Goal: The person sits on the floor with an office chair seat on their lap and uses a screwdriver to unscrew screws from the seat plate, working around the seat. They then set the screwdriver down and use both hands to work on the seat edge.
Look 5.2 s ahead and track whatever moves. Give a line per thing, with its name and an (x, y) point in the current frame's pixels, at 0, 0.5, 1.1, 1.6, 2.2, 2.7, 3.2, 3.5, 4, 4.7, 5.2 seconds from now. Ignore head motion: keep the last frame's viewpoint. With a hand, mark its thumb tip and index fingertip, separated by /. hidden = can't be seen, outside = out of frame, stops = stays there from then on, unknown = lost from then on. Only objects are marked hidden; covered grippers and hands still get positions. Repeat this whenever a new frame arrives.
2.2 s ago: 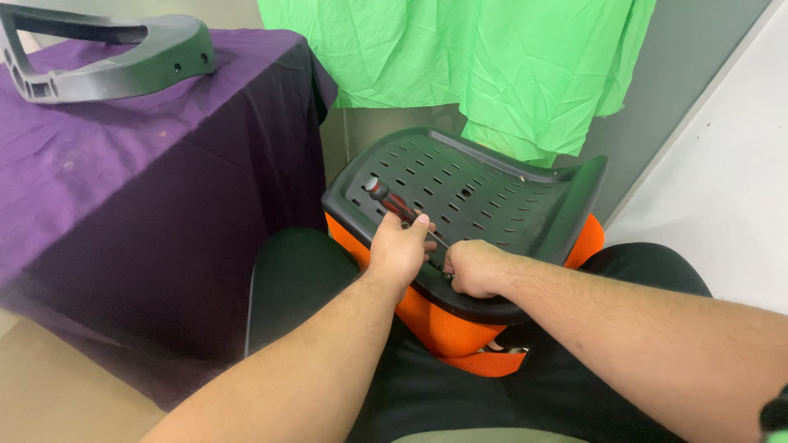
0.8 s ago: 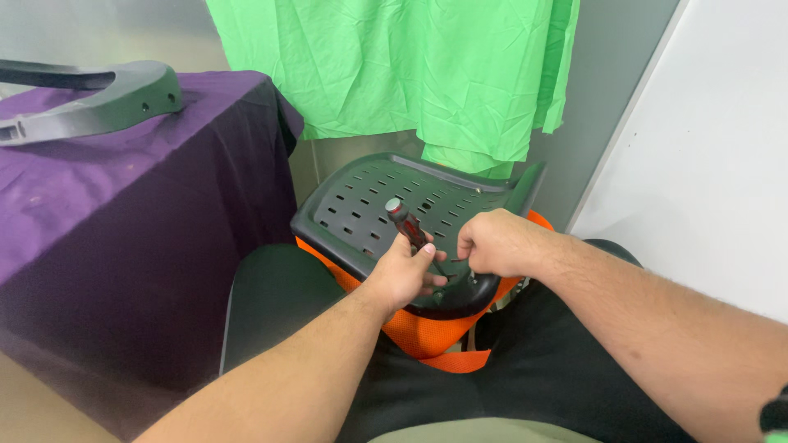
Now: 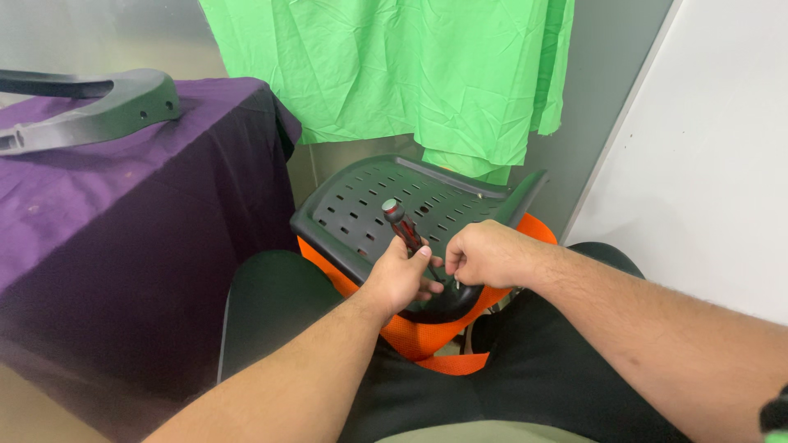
red and black screwdriver: (410, 236) (407, 237) (412, 239) (415, 240) (440, 238) (462, 223) (459, 223) (463, 201) (461, 194) (454, 200) (446, 210)
left hand: (425, 248)/(425, 245) (424, 246)/(424, 246) (428, 250)/(428, 249) (429, 253)/(430, 252) (447, 262)/(438, 251) (455, 278)/(448, 272) (453, 279)/(441, 278) (453, 276)/(453, 270) (449, 278)/(447, 275) (453, 281)/(442, 277) (449, 282)/(449, 276)
right hand: (465, 275)/(455, 273) (448, 277)/(455, 271) (462, 282)/(475, 270) (466, 279)/(464, 275) (435, 252)/(430, 245) (454, 236)/(459, 232) (450, 236)/(459, 231) (454, 202)/(469, 199) (455, 181)/(481, 141) (442, 187)/(459, 147) (447, 186)/(433, 143)

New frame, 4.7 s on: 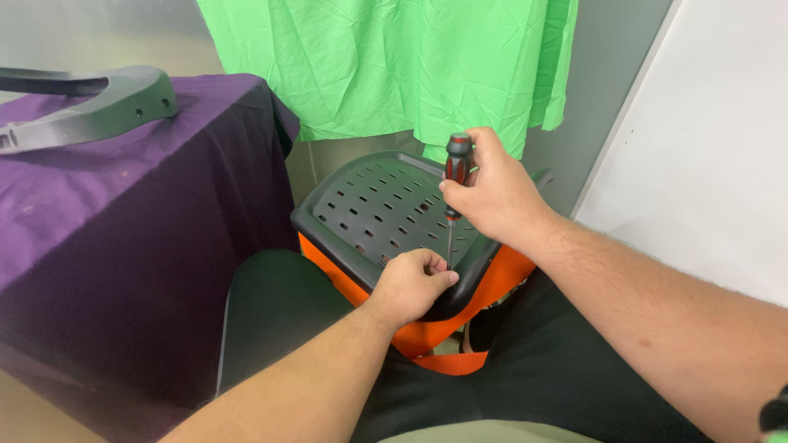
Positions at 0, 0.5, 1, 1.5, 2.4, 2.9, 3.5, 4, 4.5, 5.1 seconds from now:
left hand: (453, 278)/(442, 275) (450, 279)/(449, 273) (450, 283)/(443, 276) (445, 274)/(453, 270) (452, 225)/(450, 212) (448, 220)/(449, 203) (448, 278)/(437, 277) (440, 279)/(443, 272) (466, 221)/(457, 210) (449, 220)/(454, 209)
right hand: (442, 184)/(459, 143) (447, 183)/(433, 139) (444, 173)/(437, 134) (448, 156)/(429, 127) (436, 157)/(430, 146) (454, 144)/(439, 153) (445, 164)/(436, 145) (446, 157)/(422, 126) (437, 165)/(428, 143) (456, 147)/(436, 155)

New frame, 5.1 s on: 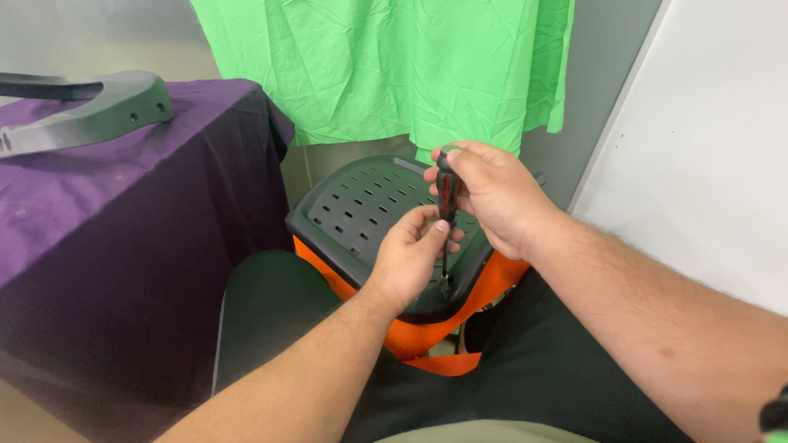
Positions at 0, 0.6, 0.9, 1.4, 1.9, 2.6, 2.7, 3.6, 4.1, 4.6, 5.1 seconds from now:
right hand: (452, 150)/(432, 158) (451, 150)/(435, 162) (455, 145)/(437, 157) (464, 146)/(436, 150) (447, 150)/(441, 148) (456, 148)/(448, 148) (468, 148)/(444, 154) (467, 148)/(444, 147) (452, 148)/(448, 151) (454, 147)/(442, 154) (465, 146)/(439, 151)

